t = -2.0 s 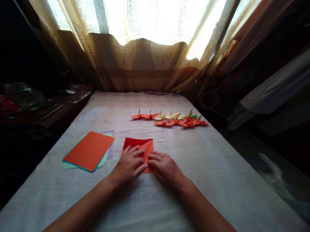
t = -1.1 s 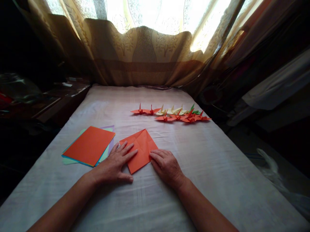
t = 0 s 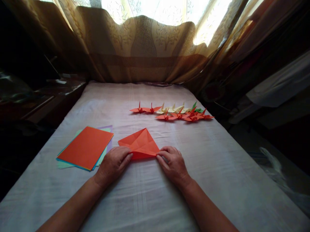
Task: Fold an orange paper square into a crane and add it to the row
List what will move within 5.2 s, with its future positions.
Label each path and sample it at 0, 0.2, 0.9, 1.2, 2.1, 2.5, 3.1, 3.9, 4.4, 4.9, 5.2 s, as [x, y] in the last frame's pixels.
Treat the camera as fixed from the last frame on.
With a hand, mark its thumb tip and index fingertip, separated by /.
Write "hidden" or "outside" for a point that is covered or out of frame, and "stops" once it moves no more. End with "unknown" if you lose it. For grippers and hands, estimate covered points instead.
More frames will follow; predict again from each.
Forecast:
left hand: [131, 155]/[132, 155] [132, 151]/[130, 153] [143, 166]/[147, 158] [143, 167]/[147, 158] [144, 165]/[149, 158] [144, 165]/[148, 158] [144, 165]/[148, 157] [143, 165]/[148, 157] [148, 168]/[152, 156] [140, 178]/[144, 160] [129, 180]/[134, 160]
right hand: [158, 156]/[156, 156] [159, 154]/[159, 156] [159, 153]/[160, 156] [160, 154]/[161, 157] [159, 153]/[161, 157] [163, 151]/[162, 153] [154, 155]/[160, 143] [166, 154]/[164, 143] [156, 154]/[159, 141] stops

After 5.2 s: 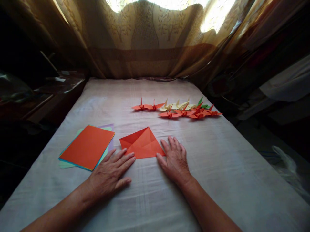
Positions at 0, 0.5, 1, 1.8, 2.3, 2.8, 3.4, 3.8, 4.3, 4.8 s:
orange origami paper square: [143, 144] [142, 144] [146, 151] [146, 158] [145, 154] [144, 154] [145, 152] stops
left hand: [131, 180]/[136, 160] [131, 166]/[129, 158] [139, 155]/[137, 143] [134, 167]/[139, 162] [132, 168]/[133, 168] [131, 174]/[129, 177] [132, 174]/[141, 163] [131, 174]/[141, 164] [132, 176]/[142, 166] [133, 180]/[142, 164]
right hand: [159, 153]/[161, 141] [159, 153]/[160, 144] [164, 158]/[157, 156] [157, 170]/[153, 168] [152, 153]/[155, 156] [150, 150]/[156, 154] [150, 149]/[156, 154] [151, 149]/[156, 154] [151, 149]/[156, 154] [152, 149]/[156, 151]

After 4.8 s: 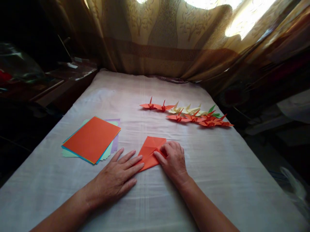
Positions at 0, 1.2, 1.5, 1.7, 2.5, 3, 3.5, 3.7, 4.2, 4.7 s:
left hand: [135, 180]/[145, 165] [126, 194]/[138, 174] [123, 195]/[136, 178] [123, 196]/[135, 176] [132, 206]/[136, 180] [130, 205]/[143, 176] [130, 203]/[142, 175] [129, 201]/[141, 176] [126, 195]/[141, 176] [123, 176]/[129, 171]
right hand: [156, 151]/[161, 153] [150, 156]/[153, 151] [150, 156]/[153, 151] [151, 155]/[153, 150] [148, 157]/[153, 150] [145, 160]/[153, 150] [161, 156]/[168, 142] [176, 150]/[178, 140] [146, 170]/[145, 155] [148, 168]/[145, 155]

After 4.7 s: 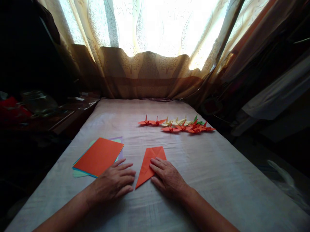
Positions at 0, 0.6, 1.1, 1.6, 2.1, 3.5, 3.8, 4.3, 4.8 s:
orange origami paper square: [150, 164] [151, 164] [145, 156] [148, 163] [150, 159] [146, 161] [146, 161] [148, 155] [147, 154]
left hand: [132, 187]/[136, 182] [142, 156]/[143, 155] [144, 167]/[149, 162] [155, 182]/[156, 178] [152, 178]/[156, 176] [139, 189]/[144, 168] [139, 177]/[148, 168] [143, 167]/[147, 167] [144, 168]/[153, 164]
right hand: [152, 178]/[148, 165] [164, 162]/[162, 160] [162, 156]/[155, 154] [159, 153]/[153, 150] [160, 145]/[158, 142] [163, 167]/[161, 166] [161, 174]/[157, 162] [161, 168]/[159, 167] [162, 163]/[166, 167]

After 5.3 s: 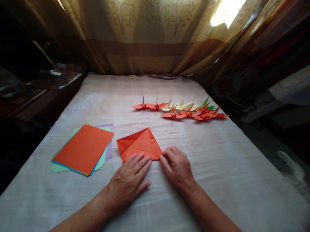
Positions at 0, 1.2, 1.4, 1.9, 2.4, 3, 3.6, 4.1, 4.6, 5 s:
orange origami paper square: [140, 146] [140, 145] [140, 145] [141, 145] [140, 144] [138, 144] [140, 146] [139, 147] [141, 147] [146, 149]
left hand: [148, 181]/[151, 163] [147, 181]/[154, 162] [148, 180]/[153, 162] [147, 179]/[152, 162] [147, 179]/[152, 162] [147, 178]/[151, 161] [146, 180]/[152, 162] [122, 182]/[128, 162] [138, 163]/[138, 153] [138, 157]/[142, 148]
right hand: [161, 155]/[162, 159] [164, 158]/[162, 158] [164, 157]/[163, 159] [159, 157]/[161, 150] [166, 156]/[167, 143] [153, 172]/[148, 156] unknown

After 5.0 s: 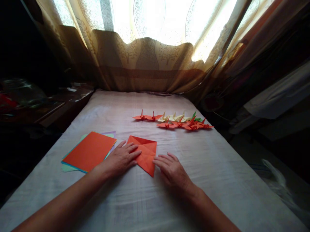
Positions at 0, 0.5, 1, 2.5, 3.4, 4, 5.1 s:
orange origami paper square: [144, 153] [144, 150] [141, 154] [138, 151] stops
left hand: [137, 161]/[141, 153] [142, 172]/[142, 170] [129, 170]/[129, 166] [126, 176]/[138, 171] [133, 183]/[137, 169] [136, 184]/[139, 170] [140, 186]/[141, 166]
right hand: [161, 169]/[151, 162] [155, 157]/[153, 159] [156, 163]/[153, 163] [146, 149]/[147, 149] [146, 149]/[147, 147] [146, 148]/[148, 146] [142, 161]/[147, 149]

